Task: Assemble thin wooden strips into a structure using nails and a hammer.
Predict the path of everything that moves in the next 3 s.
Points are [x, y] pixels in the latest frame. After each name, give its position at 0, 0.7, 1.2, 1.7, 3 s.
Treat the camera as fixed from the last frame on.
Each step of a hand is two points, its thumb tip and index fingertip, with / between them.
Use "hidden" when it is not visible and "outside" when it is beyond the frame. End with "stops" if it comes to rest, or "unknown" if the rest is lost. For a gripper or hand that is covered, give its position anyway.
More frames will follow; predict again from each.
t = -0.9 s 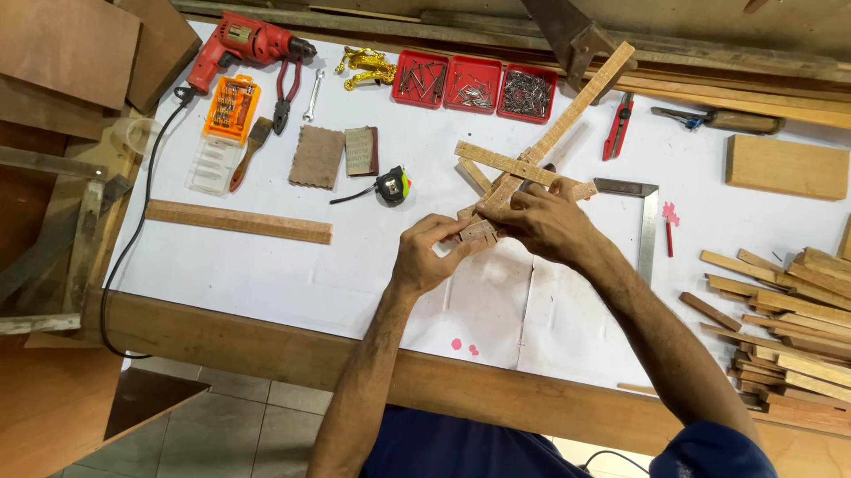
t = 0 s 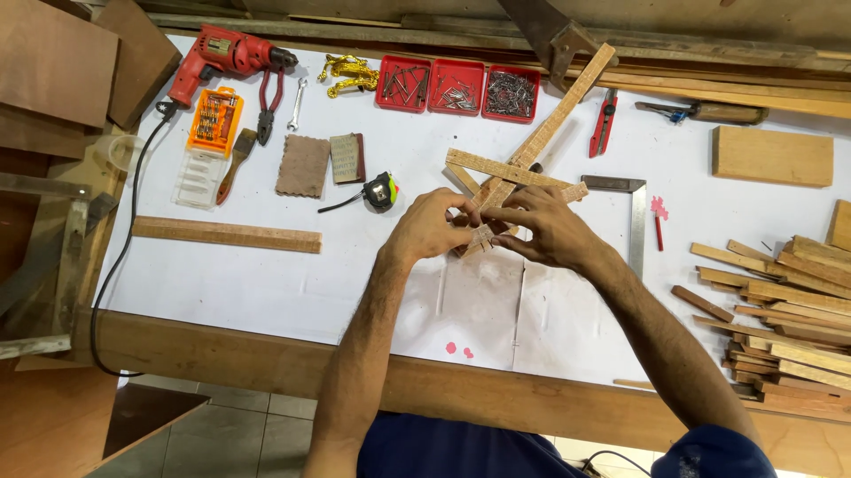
right hand: [494, 244]/[485, 217] [498, 243]/[485, 225] [502, 238]/[496, 220] [500, 239]/[494, 225] [512, 235]/[505, 213]

